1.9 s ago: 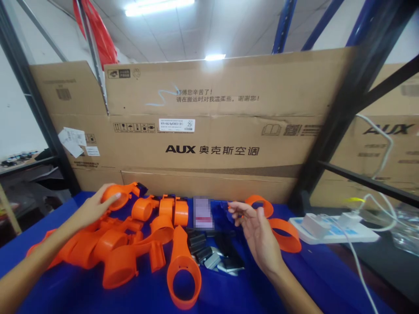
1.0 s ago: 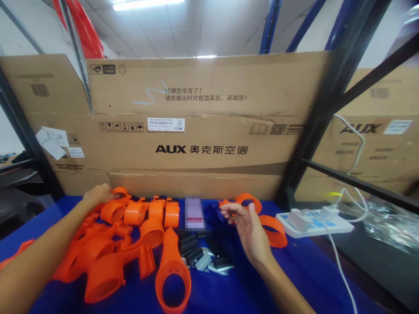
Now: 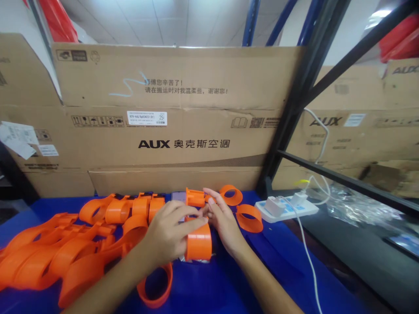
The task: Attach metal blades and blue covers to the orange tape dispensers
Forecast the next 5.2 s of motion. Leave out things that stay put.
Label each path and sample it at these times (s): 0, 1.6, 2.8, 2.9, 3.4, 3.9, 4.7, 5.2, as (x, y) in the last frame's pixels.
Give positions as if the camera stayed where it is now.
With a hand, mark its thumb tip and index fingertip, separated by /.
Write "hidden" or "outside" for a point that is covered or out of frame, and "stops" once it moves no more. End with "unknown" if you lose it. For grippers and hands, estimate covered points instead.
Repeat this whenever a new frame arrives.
orange tape dispenser: (197, 227) (169, 228) (181, 244) (182, 244) (183, 247) (185, 245) (184, 248) hidden
silver metal blade: hidden (189, 252) (199, 203) (200, 202) (197, 205) (197, 203) (189, 205) hidden
left hand: (191, 224)/(211, 218) (167, 202)/(169, 206) (178, 209)/(181, 201) (178, 209)/(179, 202) (181, 211)/(184, 206) (180, 211)/(181, 206) (182, 212)/(186, 206) unknown
right hand: (210, 197)/(202, 189) (193, 257)/(190, 251) (207, 199)/(203, 201) (207, 198)/(204, 201) (203, 202)/(199, 203) (208, 199)/(207, 204) (197, 210)/(194, 209) (194, 238)/(200, 235)

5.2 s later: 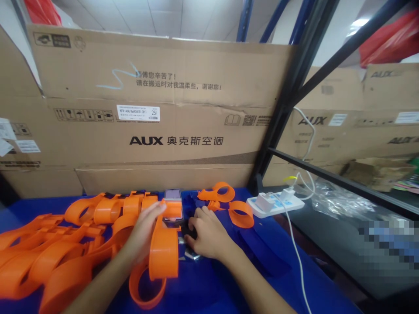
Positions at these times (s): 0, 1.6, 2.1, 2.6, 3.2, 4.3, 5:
orange tape dispenser: hidden (166, 246) (162, 249) (161, 251) (166, 256) (168, 257) (170, 258)
black plastic clip: (187, 230) (176, 205) (175, 208) (173, 206) (170, 210) stops
blue plastic cover: hidden hidden (194, 206) (196, 208) (189, 211) (182, 220) (182, 222)
right hand: (188, 235)/(193, 232) (190, 216)/(190, 210) (193, 216)/(192, 212) (194, 206)/(192, 201) (191, 209)/(193, 204) (185, 220)/(182, 212) (187, 222)/(189, 223)

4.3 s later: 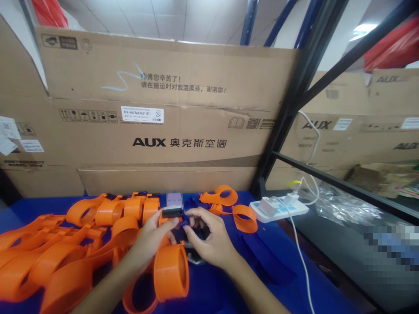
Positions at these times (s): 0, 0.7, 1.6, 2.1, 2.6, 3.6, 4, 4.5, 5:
orange tape dispenser: (170, 262) (172, 263) (171, 265) (172, 266) (178, 274) (175, 270) (174, 270) (169, 261) (167, 257)
black plastic clip: (173, 213) (174, 213) (176, 215) (175, 215) (178, 221) hidden hidden hidden hidden
blue plastic cover: (185, 224) (185, 226) (182, 228) (185, 226) (189, 225) (185, 224) (184, 223) (178, 213) (171, 210)
left hand: (180, 217)/(179, 213) (181, 218)/(177, 211) (182, 220)/(180, 214) (183, 221)/(183, 218) (187, 227)/(193, 239) (187, 227)/(192, 228) (187, 227)/(192, 227) (176, 213)/(181, 222) (169, 207)/(182, 213)
right hand: (188, 225)/(185, 216) (190, 226)/(192, 228) (188, 229)/(193, 231) (190, 225)/(194, 229) (194, 217)/(184, 205) (189, 216)/(190, 211) (188, 216)/(196, 218) (192, 222)/(192, 229) (182, 257)/(184, 260)

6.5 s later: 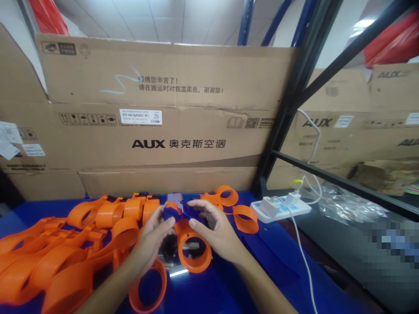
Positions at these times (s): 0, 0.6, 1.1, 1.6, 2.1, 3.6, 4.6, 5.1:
orange tape dispenser: (189, 239) (190, 235) (191, 233) (171, 218) (170, 219) (179, 219) (187, 216) (158, 270)
orange tape dispenser: (148, 282) (148, 282) (148, 282) (148, 282) (148, 282) (148, 282) (140, 250) (84, 241)
black plastic clip: hidden hidden hidden hidden hidden (160, 193) (177, 183) (147, 225)
blue plastic cover: (180, 213) (180, 214) (183, 216) (185, 222) (184, 222) (172, 202) (182, 189) hidden
left hand: (175, 216)/(176, 208) (176, 216)/(176, 204) (178, 218)/(175, 198) (179, 222)/(173, 202) (178, 220)/(172, 204) (165, 204)/(161, 203) (132, 295)/(152, 282) (82, 273)/(69, 264)
right hand: (191, 219)/(189, 202) (189, 220)/(187, 205) (190, 222)/(189, 205) (185, 236)/(184, 208) (185, 236)/(184, 208) (194, 218)/(184, 200) (201, 211)/(191, 197) (173, 292)/(166, 248)

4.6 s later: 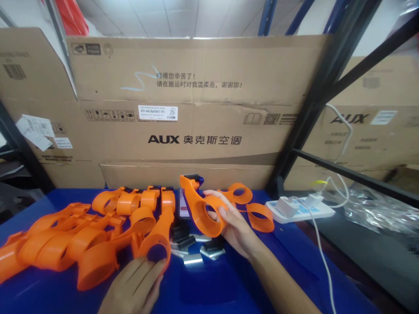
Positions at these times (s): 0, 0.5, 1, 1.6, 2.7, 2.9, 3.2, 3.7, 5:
orange tape dispenser: (203, 210) (176, 257) (149, 259) (152, 275) stops
orange tape dispenser: (159, 237) (113, 224) (127, 220) (182, 202) (178, 222) (177, 224) (181, 230) (178, 241) (180, 246)
black plastic clip: (193, 178) (166, 215) hidden hidden hidden hidden hidden hidden hidden
silver metal blade: hidden hidden hidden hidden hidden (198, 257) (200, 238) (204, 208) (206, 207)
left hand: (150, 277)/(168, 267) (109, 252)/(98, 243) (129, 255)/(116, 243) (169, 213)/(167, 202) (174, 194)/(173, 206) (172, 192)/(175, 207) (177, 197)/(178, 210) (182, 202)/(185, 210) (186, 207)/(191, 200)
right hand: (217, 205)/(206, 192) (193, 276)/(184, 238) (164, 273)/(163, 241) (213, 200)/(205, 196) (202, 248)/(202, 251) (197, 267)/(193, 259) (196, 257)/(196, 260) (210, 205)/(208, 211) (205, 208)/(205, 206)

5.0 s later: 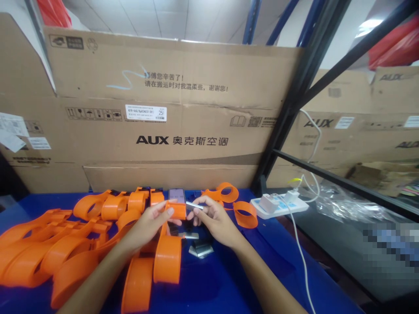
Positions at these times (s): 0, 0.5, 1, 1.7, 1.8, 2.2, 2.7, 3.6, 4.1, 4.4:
orange tape dispenser: (168, 247) (167, 250) (179, 246) (179, 242) (178, 241) (179, 244) (180, 246) (171, 239) (178, 244) (181, 251)
silver metal blade: (194, 206) (193, 208) (195, 201) (193, 198) (192, 198) (185, 198) (181, 200) (176, 196) (178, 200) (180, 204)
black plastic clip: hidden hidden hidden hidden hidden hidden hidden (189, 241) (195, 206) (186, 210)
left hand: (174, 207)/(180, 200) (176, 212)/(179, 204) (175, 210)/(173, 200) (174, 210)/(177, 201) (173, 209)/(175, 199) (175, 210)/(178, 203) (176, 212)/(181, 207) (168, 204)/(169, 199) (173, 209)/(171, 199) (180, 218)/(178, 205)
right hand: (193, 207)/(194, 206) (192, 211)/(191, 210) (197, 203)/(197, 197) (204, 199)/(201, 201) (202, 199)/(200, 204) (199, 205)/(193, 202) (195, 210)/(187, 205) (186, 249)/(184, 243) (197, 210)/(195, 203) (192, 216)/(188, 206)

